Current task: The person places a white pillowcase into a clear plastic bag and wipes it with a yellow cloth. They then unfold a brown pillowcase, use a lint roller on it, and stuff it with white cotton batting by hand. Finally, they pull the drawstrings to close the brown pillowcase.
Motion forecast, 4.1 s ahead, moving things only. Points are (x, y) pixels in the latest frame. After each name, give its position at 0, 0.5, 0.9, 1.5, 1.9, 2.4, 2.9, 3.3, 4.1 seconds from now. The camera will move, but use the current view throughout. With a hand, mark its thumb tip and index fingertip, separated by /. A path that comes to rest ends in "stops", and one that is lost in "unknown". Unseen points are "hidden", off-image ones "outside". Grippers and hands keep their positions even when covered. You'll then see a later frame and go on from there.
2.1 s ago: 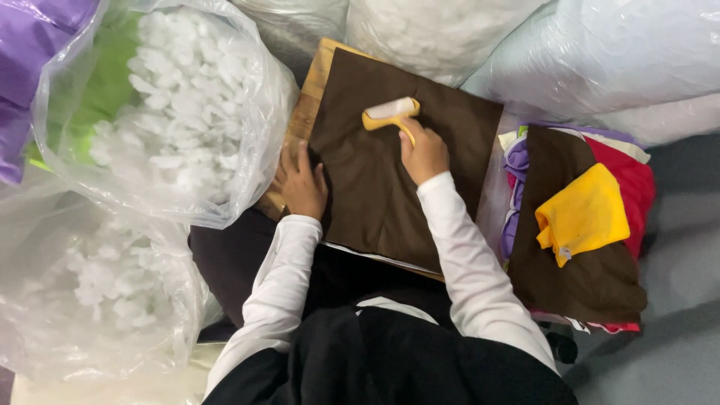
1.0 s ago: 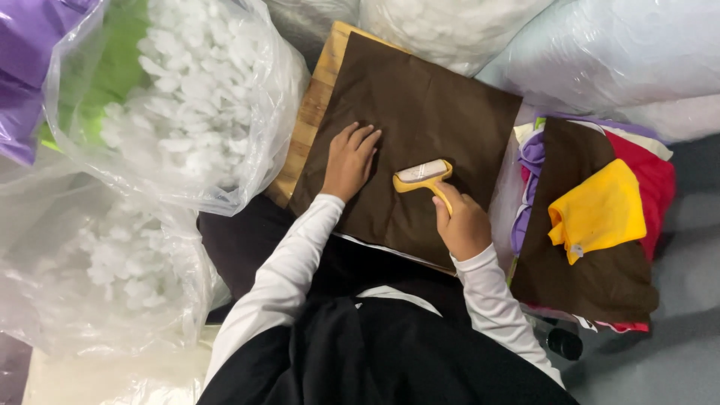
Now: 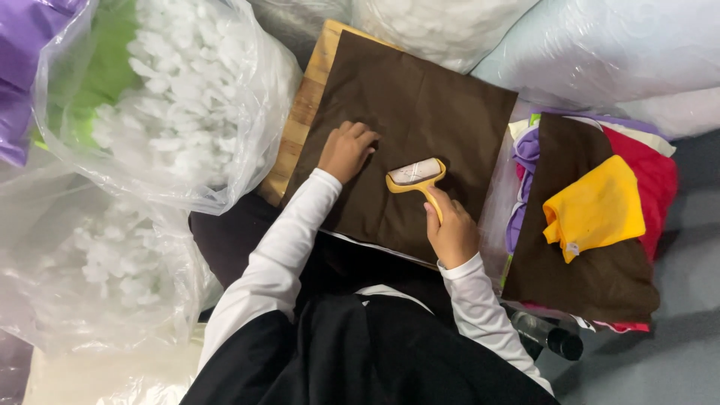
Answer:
yellow-handled lint roller: (421, 182) (421, 182) (375, 100) (422, 214) (336, 123) (433, 227) (427, 79) (456, 237) (474, 145)
left hand: (373, 150)/(374, 139) (348, 157)/(345, 158) (227, 278)/(230, 256) (309, 157)/(290, 132) (302, 153)/(291, 147) (329, 156)/(307, 126) (384, 209)/(386, 166) (395, 229)/(403, 187) (392, 241)/(398, 194)
right hand: (426, 207)/(428, 189) (425, 208)/(428, 189) (384, 124)/(384, 106) (432, 237)/(433, 217) (341, 144)/(343, 127) (444, 251)/(443, 232) (430, 92)/(433, 82) (462, 259)/(465, 245) (478, 164)/(481, 153)

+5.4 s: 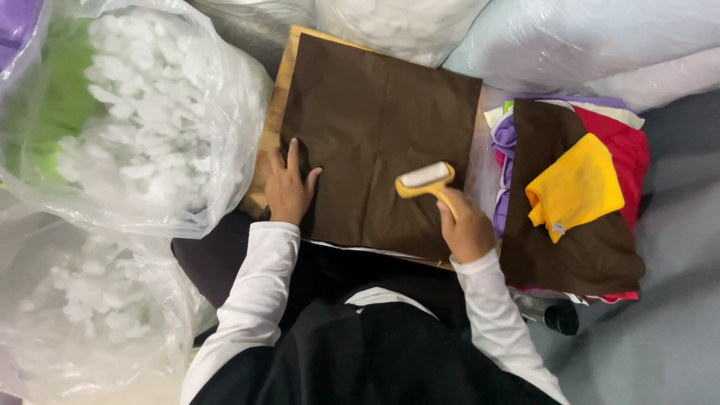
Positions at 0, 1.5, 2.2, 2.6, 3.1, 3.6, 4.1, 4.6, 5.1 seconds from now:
yellow-handled lint roller: (430, 186) (561, 165) stops
brown pillowcase: (376, 149) (379, 147) (379, 150) (377, 147) (377, 147) (381, 148) (412, 158) (423, 186) (361, 180)
left hand: (320, 170)/(292, 142) (352, 247)/(350, 239) (370, 247)/(367, 243) (375, 252)/(369, 243) (371, 242)/(367, 234) (359, 210)/(358, 208) (321, 200)/(324, 195) (289, 159)/(309, 163) (245, 155)/(282, 138)
right hand: (437, 206)/(440, 192) (392, 249)/(397, 235) (374, 255)/(380, 247) (377, 247)/(383, 244) (384, 238)/(383, 235) (424, 219)/(411, 214) (496, 170)/(511, 161) (538, 185)/(564, 171) (451, 200)/(452, 214)

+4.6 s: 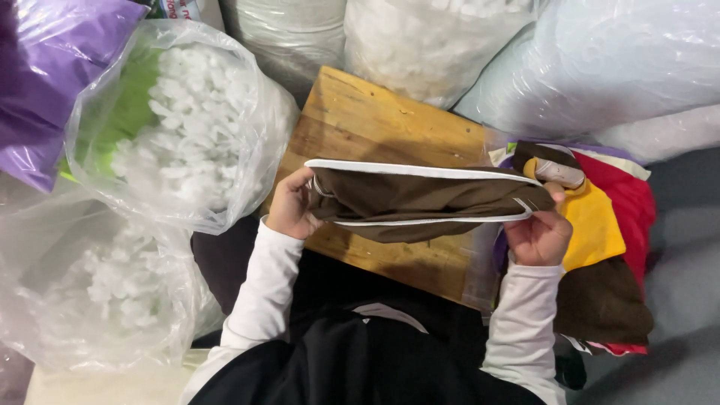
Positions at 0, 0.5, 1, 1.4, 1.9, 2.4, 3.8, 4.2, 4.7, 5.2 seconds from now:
brown pillowcase: (425, 200) (370, 189) (392, 187) (405, 212) (389, 210) (404, 226) (392, 215) (406, 215) (404, 215) (393, 208)
left hand: (308, 167)/(325, 172) (270, 159)/(304, 145) (264, 165)/(284, 141) (352, 244)/(341, 195) (305, 178)/(308, 176) (315, 191)/(323, 171) (312, 185)/(313, 166) (333, 198)/(331, 191) (339, 200)/(350, 196) (324, 194)/(335, 182)
right hand: (535, 209)/(559, 198) (453, 219)/(453, 232) (516, 218)/(492, 191) (499, 203)/(502, 194) (462, 228)/(472, 200) (494, 217)/(492, 199) (469, 230)/(465, 226) (496, 195)/(481, 186) (471, 219)/(452, 210) (452, 245)/(462, 206)

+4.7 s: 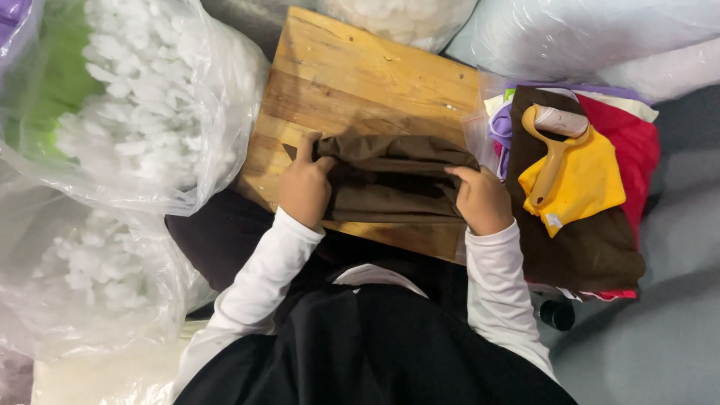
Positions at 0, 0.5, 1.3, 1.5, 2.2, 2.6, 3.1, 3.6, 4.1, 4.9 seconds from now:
brown pillowcase: (394, 180) (382, 172) (379, 166) (378, 159) (358, 137) (362, 126) (355, 111) (348, 123) (351, 116) (363, 135)
handful of white cotton batting: hidden hidden hidden hidden hidden hidden outside outside outside (364, 149)
left hand: (322, 169)/(333, 164) (306, 162)/(316, 149) (327, 170)/(331, 155) (314, 176)/(320, 147) (302, 135)/(309, 116) (317, 130)/(319, 108) (329, 113)/(332, 95) (350, 144)/(352, 106) (345, 137)/(300, 59) (316, 149)/(316, 141)
right hand: (466, 180)/(446, 171) (446, 207)/(456, 166) (365, 182)/(360, 179) (354, 191)/(347, 188) (379, 143)/(388, 119) (409, 45)/(407, 19) outside outside outside (411, 152)/(408, 148)

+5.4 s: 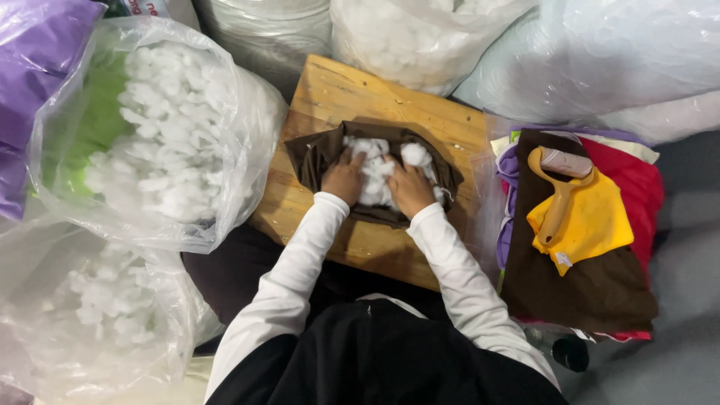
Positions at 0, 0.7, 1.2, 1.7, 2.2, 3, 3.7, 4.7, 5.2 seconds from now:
brown pillowcase: (377, 172) (384, 194) (394, 177) (392, 170) (364, 157) (380, 177) (382, 176) (380, 177) (385, 168)
handful of white cotton batting: (380, 172) (388, 213) (405, 188) (410, 178) (384, 173) (377, 174) hidden hidden hidden
handful of white cotton batting: hidden hidden hidden hidden outside (424, 76) (385, 172) (392, 182) (383, 173)
left hand: (361, 175)/(363, 154) (359, 186)/(342, 181) (379, 182)/(395, 150) (386, 185)/(389, 162) (357, 166)/(356, 151) (373, 211)/(304, 88) (348, 178)/(346, 164) (372, 188)/(377, 170) (350, 163)/(339, 156)
right hand: (388, 177)/(386, 157) (414, 189)/(428, 190) (429, 225)/(418, 209) (457, 48)/(455, 36) outside (442, 126)/(450, 121) (417, 191)/(413, 175) (386, 144)/(367, 134) (408, 149)/(420, 153)

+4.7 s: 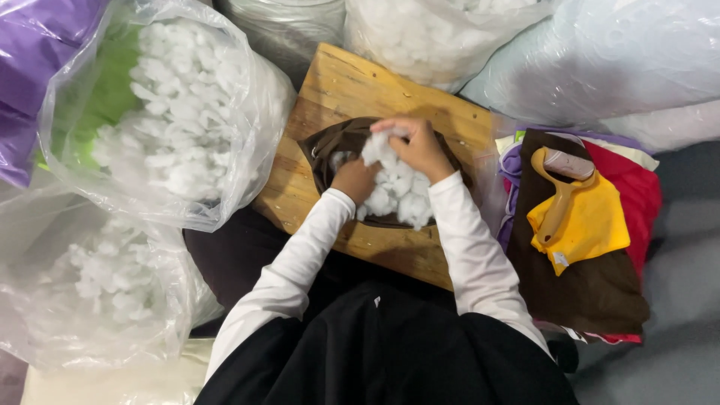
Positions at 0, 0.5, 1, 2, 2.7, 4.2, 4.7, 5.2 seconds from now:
brown pillowcase: (382, 172) (387, 164) (391, 169) (402, 176) (393, 190) (393, 193) (401, 166) (396, 178)
handful of white cotton batting: (394, 178) (384, 168) (397, 172) (397, 172) (385, 189) (404, 186) (411, 160) (408, 172)
handful of white cotton batting: hidden hidden hidden hidden hidden hidden outside (513, 39)
left hand: (372, 183)/(378, 166) (352, 157)/(341, 149) (320, 152)/(304, 131) (332, 153)/(321, 141) (347, 181)/(350, 186) (386, 179)/(383, 177) (394, 165)/(395, 154) (405, 176)/(403, 133)
right hand: (391, 139)/(373, 128) (411, 146)/(422, 151) (455, 216)/(468, 187) (493, 202)/(474, 207) (412, 215)/(422, 193) outside (487, 15)/outside (525, 25)/outside

